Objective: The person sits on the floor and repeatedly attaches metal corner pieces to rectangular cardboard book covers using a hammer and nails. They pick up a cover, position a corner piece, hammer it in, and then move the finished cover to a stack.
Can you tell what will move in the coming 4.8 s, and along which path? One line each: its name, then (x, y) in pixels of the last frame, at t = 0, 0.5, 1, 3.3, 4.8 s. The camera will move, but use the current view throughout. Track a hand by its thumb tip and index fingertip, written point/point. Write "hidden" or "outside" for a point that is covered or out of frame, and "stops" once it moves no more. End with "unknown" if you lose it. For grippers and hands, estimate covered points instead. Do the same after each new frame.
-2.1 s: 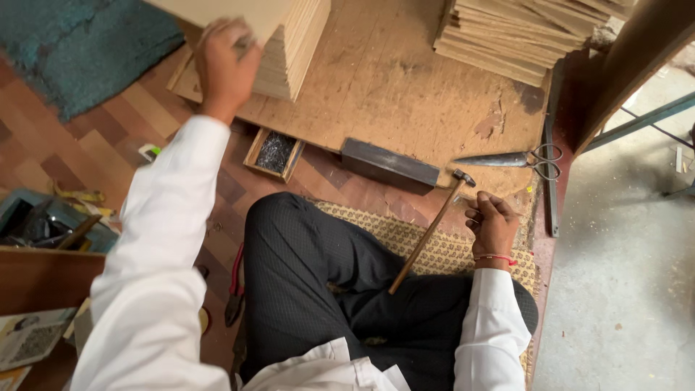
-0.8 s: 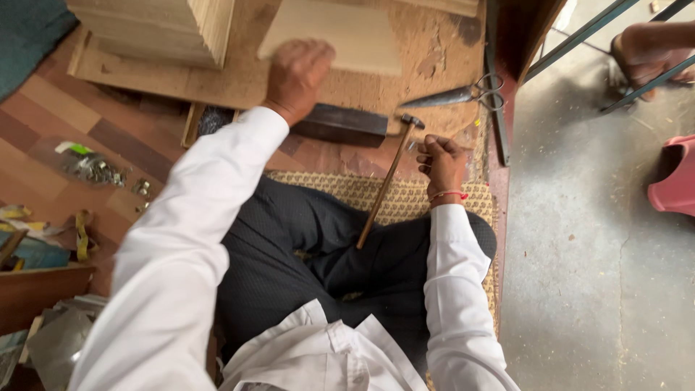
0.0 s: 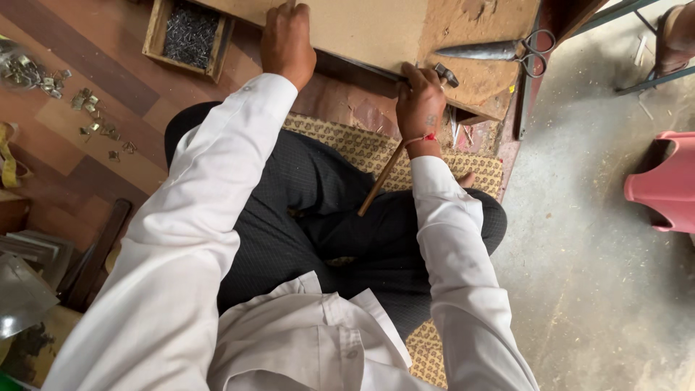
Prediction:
rectangular tan cardboard cover: (364, 22) (370, 9) outside stops
left hand: (296, 38)/(301, 19) (302, 37)/(311, 20) (305, 36)/(316, 26) (124, 103)/(119, 98) (344, 118)/(341, 116)
right hand: (402, 79)/(402, 65) (408, 81)/(410, 73) (407, 81)/(413, 73) (393, 120)/(398, 112) (348, 129)/(349, 125)

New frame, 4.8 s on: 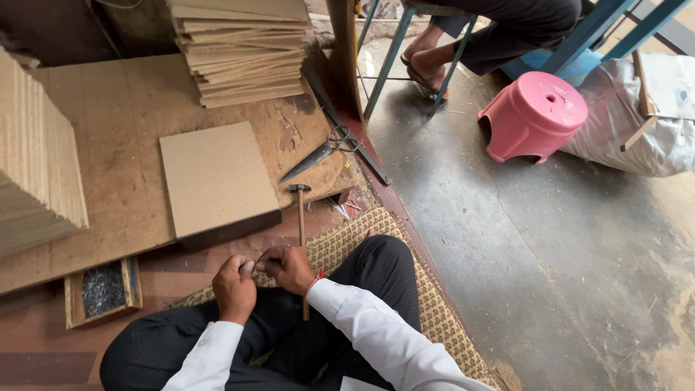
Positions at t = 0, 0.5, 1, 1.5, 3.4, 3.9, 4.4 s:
small metal corner piece: hidden hidden hidden hidden (257, 230) (242, 215) (241, 219)
left hand: (251, 261)/(249, 262) (256, 263)/(258, 265) (176, 257)/(178, 260) (32, 315)/(26, 319) (102, 281)/(101, 277) (226, 209)/(226, 212) unknown
right hand: (261, 266)/(260, 263) (263, 263)/(258, 260) (280, 253)/(278, 255) (276, 245)/(276, 246) (264, 234)/(263, 232) (246, 215)/(250, 215) (244, 215)/(248, 215)

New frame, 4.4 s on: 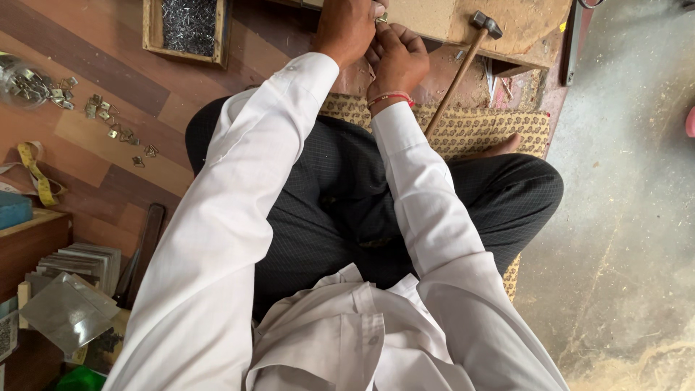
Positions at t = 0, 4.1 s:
small wooden-handled hammer: (456, 80) (433, 77)
right hand: (388, 19)/(391, 22) (424, 126)/(439, 99)

